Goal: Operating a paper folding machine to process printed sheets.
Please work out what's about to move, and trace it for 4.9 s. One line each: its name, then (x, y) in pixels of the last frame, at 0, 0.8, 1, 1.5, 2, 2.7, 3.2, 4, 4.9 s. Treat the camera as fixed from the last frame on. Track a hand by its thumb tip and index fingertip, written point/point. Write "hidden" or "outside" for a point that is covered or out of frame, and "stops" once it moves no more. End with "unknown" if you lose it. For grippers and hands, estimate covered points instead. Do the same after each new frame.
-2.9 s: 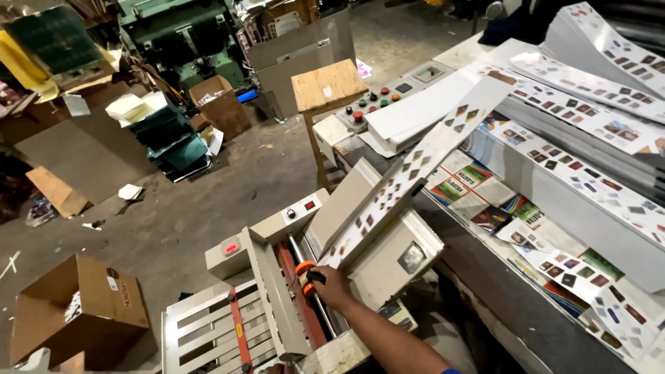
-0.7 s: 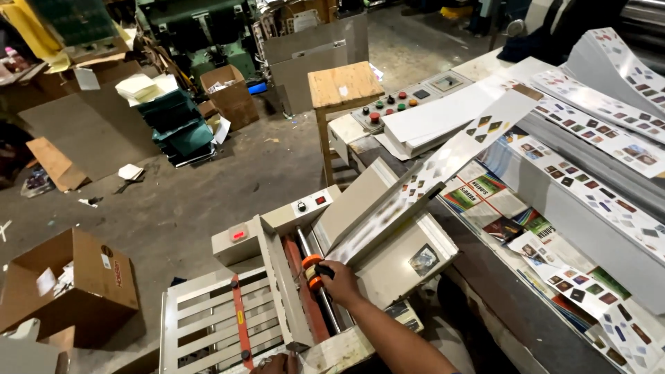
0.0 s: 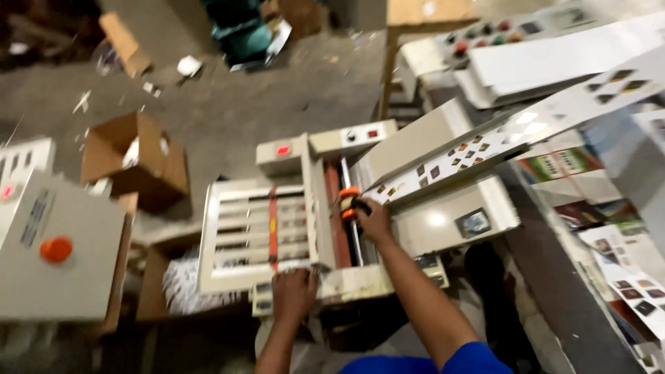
left hand: (314, 273)/(306, 278) (314, 275)/(308, 278) (314, 275)/(309, 279) (313, 277)/(308, 280) (315, 273)/(308, 281) (314, 275)/(306, 281) (316, 276)/(309, 279) (315, 278)/(311, 279) (347, 236)/(327, 203)

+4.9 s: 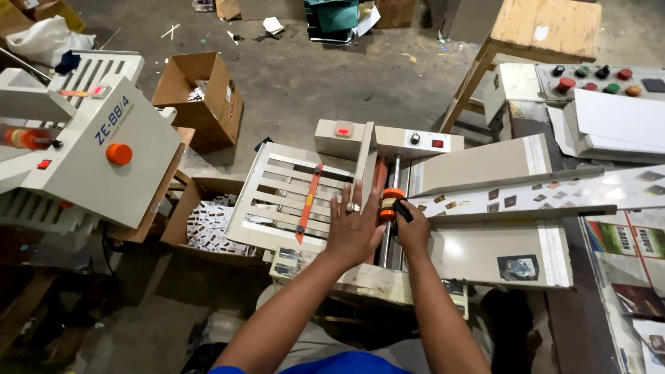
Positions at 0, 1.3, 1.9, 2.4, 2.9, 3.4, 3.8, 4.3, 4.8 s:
black cloth rag: (402, 211) (403, 202) (385, 217) (390, 243) (397, 254) (354, 260) (385, 266) (395, 269) (415, 266)
left hand: (383, 229)/(375, 190) (375, 233)/(362, 200) (376, 233)/(367, 209) (377, 252)/(380, 234) unknown
right hand: (398, 211)/(401, 199) (401, 201)/(403, 191) (387, 211)/(387, 204) (399, 235)/(394, 232) (398, 272)/(396, 247) (403, 273)/(400, 268) (390, 288)/(394, 253) (409, 269)/(410, 251) (444, 266)/(441, 250)

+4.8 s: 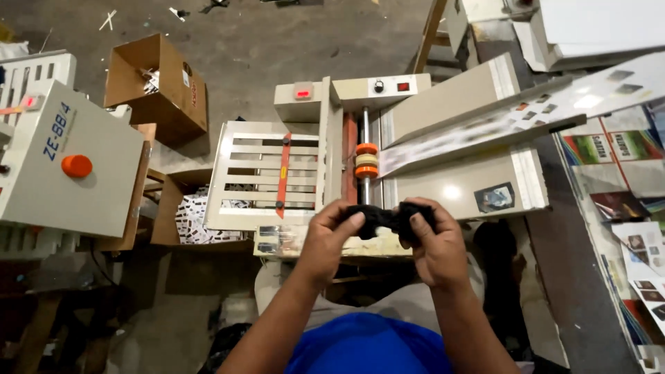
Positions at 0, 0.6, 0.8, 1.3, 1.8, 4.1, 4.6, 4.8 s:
black cloth rag: (387, 220) (407, 205) (411, 209) (405, 219) (404, 209) (378, 283) (410, 277) (407, 273)
left hand: (362, 218)/(363, 214) (342, 200)/(341, 198) (327, 197)/(325, 190) (388, 219)/(400, 206) (307, 205)/(326, 180) unknown
right hand: (414, 215)/(409, 200) (490, 192)/(483, 188) (500, 186)/(499, 174) (479, 185)/(488, 164) (525, 179)/(516, 182) (382, 296)/(372, 288) (419, 293)/(414, 288) (408, 310)/(400, 306)

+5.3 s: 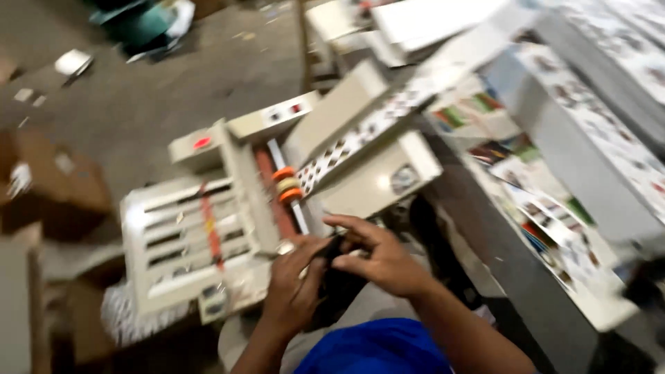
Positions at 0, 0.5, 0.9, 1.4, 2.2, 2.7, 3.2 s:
black cloth rag: (332, 249) (326, 238) (328, 252) (329, 267) (323, 263) (326, 264) (438, 222)
left hand: (322, 263)/(329, 247) (324, 254)/(308, 225) (312, 251)/(317, 239) (318, 270)/(318, 259) (313, 262)/(314, 251) (323, 271)/(316, 262) (310, 296)/(305, 279)
right hand: (342, 266)/(330, 234) (336, 242)/(335, 233) (331, 258)/(326, 245) (346, 275)/(324, 250) (332, 268)/(323, 233) (336, 254)/(328, 242) (437, 220)/(438, 206)

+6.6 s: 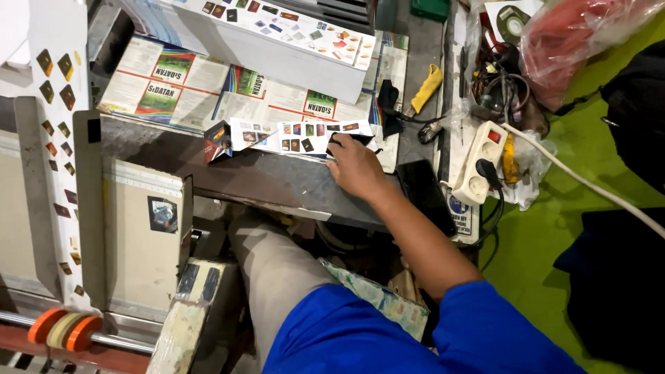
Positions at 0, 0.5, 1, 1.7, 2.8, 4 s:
black cloth rag: (334, 148) (338, 145) (323, 129) outside outside (167, 358)
right hand: (328, 165)/(329, 147) (340, 152)/(334, 147) (328, 145)/(326, 130) outside outside (173, 355)/(160, 354)

